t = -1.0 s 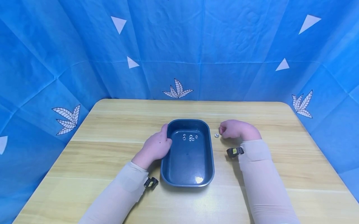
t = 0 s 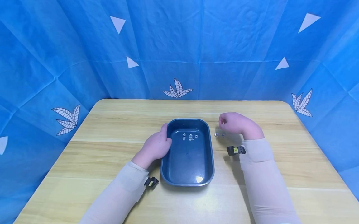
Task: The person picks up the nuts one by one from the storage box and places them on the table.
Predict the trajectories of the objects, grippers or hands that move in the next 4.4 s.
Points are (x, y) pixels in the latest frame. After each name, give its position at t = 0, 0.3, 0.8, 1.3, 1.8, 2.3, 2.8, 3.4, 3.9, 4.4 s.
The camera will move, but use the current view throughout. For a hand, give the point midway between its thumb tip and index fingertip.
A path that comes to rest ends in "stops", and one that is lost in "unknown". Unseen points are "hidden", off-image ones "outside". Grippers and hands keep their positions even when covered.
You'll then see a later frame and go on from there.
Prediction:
right hand: (222, 126) (218, 124) (210, 122) (200, 124) (193, 125) (185, 126) (179, 129) (183, 136) (188, 139) (189, 140)

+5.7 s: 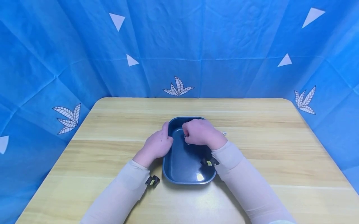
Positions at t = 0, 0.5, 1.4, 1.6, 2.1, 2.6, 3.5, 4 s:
small silver hex nut: hidden hidden (189, 127) (191, 125) (197, 122) (201, 122) hidden hidden
right hand: (185, 138) (184, 135) (188, 128) (190, 127) (197, 123) (200, 123) (208, 123) (209, 126)

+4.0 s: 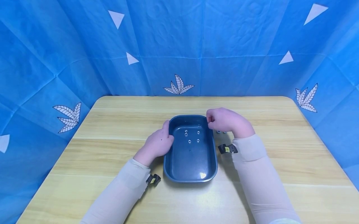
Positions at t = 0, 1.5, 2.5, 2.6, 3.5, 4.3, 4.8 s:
right hand: (210, 124) (217, 126) (215, 118) (216, 117) (200, 111) (177, 123) (182, 135)

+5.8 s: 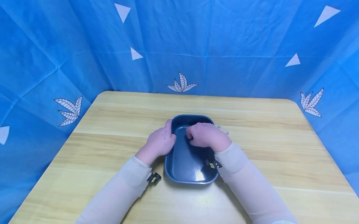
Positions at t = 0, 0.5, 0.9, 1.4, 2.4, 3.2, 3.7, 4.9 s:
small silver hex nut: hidden (191, 142) (191, 142) (190, 143) (188, 136) (202, 125) hidden hidden
right hand: (189, 140) (191, 142) (192, 142) (191, 144) (189, 136) (201, 126) (209, 123) (222, 124)

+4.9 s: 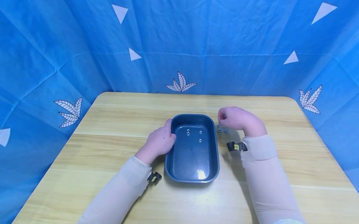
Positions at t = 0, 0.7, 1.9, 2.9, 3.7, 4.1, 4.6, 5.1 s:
right hand: (222, 123) (223, 124) (221, 123) (219, 119) (210, 119) (204, 121) (200, 122) (193, 127)

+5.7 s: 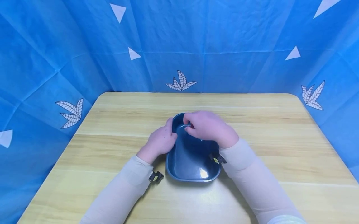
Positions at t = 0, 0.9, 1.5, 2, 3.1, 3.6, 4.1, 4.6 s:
right hand: (184, 128) (188, 135) (189, 137) (192, 139) (193, 140) (192, 141) (189, 137) (192, 131)

